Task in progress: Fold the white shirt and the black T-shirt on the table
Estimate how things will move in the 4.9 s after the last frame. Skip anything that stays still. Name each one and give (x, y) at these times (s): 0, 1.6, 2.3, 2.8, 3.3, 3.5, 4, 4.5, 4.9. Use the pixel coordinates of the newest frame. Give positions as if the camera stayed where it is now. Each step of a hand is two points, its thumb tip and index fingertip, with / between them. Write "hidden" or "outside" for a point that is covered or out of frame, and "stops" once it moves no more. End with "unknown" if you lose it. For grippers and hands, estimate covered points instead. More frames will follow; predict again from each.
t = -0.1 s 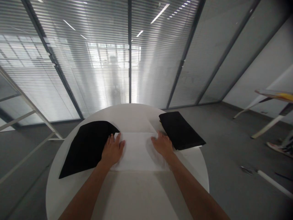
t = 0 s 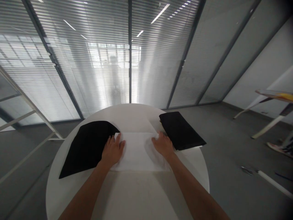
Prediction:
white shirt: (139, 152) (155, 121) (183, 130) stops
black T-shirt with pink lettering: (87, 147) (87, 147) (87, 147) (87, 147) (87, 143) (88, 144) (120, 122) (120, 141) (120, 141)
left hand: (123, 142)/(120, 134) (118, 140)/(119, 137) (119, 145)/(120, 142) (119, 145)/(120, 143) (109, 140)/(98, 136) (104, 140)/(98, 137) (108, 122)/(113, 122) (96, 126)/(103, 129) (99, 135)/(100, 128)
right hand: (154, 138)/(158, 133) (164, 106)/(163, 105) (202, 140)/(207, 138) (162, 129)/(161, 125) (147, 144)/(145, 140) (147, 144)/(145, 140) (151, 136)/(149, 132) (134, 150)/(133, 138) (141, 141)/(138, 139)

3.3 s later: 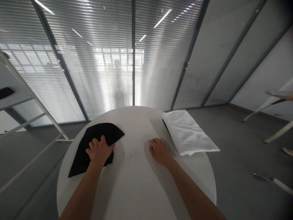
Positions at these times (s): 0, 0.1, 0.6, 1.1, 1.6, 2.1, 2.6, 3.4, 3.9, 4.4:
black T-shirt with pink lettering: (94, 144) (95, 145) (125, 124) (125, 142) (125, 143) (133, 139) (131, 147) (132, 168) (134, 160) (131, 160)
left hand: (114, 142)/(104, 137) (110, 141)/(104, 138) (114, 124)/(118, 124) (103, 128)/(108, 131) (105, 137)/(106, 130) (129, 145)/(127, 136) (125, 155)/(123, 152) (132, 138)/(137, 133) (134, 112)/(135, 113) (122, 127)/(122, 129)
right hand: (151, 146)/(149, 142) (151, 146)/(149, 142) (155, 138)/(153, 134) (139, 152)/(138, 140) (145, 142)/(142, 141) (162, 134)/(161, 132) (162, 132)/(160, 127) (154, 141)/(153, 134) (157, 136)/(158, 127) (146, 147)/(144, 141)

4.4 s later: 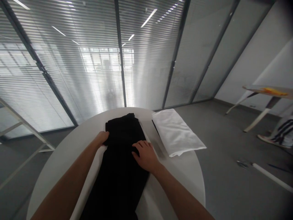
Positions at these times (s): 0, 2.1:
black T-shirt with pink lettering: (120, 168) (127, 159)
left hand: (109, 133)/(109, 134) (94, 133)/(94, 136)
right hand: (134, 152)/(133, 146) (140, 128)/(135, 127)

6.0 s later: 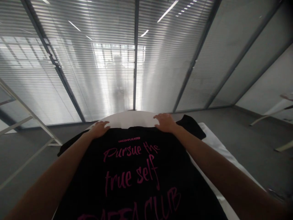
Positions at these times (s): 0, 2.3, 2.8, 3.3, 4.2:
right hand: (157, 125)/(156, 118) (140, 139)/(141, 133) stops

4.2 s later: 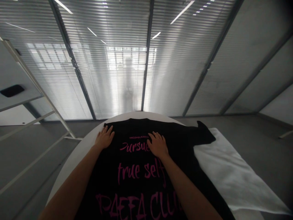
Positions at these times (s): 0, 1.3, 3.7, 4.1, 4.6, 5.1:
black T-shirt with pink lettering: (140, 170) (145, 171) (142, 169) (143, 171) (142, 172) (141, 183)
left hand: (114, 132)/(112, 125) (122, 142)/(121, 134) (122, 141)/(121, 134) unknown
right hand: (148, 139)/(149, 133) (161, 130)/(159, 129) unknown

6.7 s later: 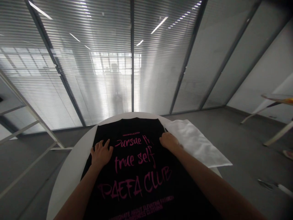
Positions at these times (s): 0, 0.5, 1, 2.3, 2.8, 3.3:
black T-shirt with pink lettering: (135, 168) (136, 168) (125, 168) (115, 159) (114, 164) (112, 168)
left hand: (111, 146)/(109, 140) (110, 144)/(111, 141) (135, 130)/(132, 127) (104, 131)/(104, 123) (99, 130)/(100, 123) (98, 145)/(93, 149)

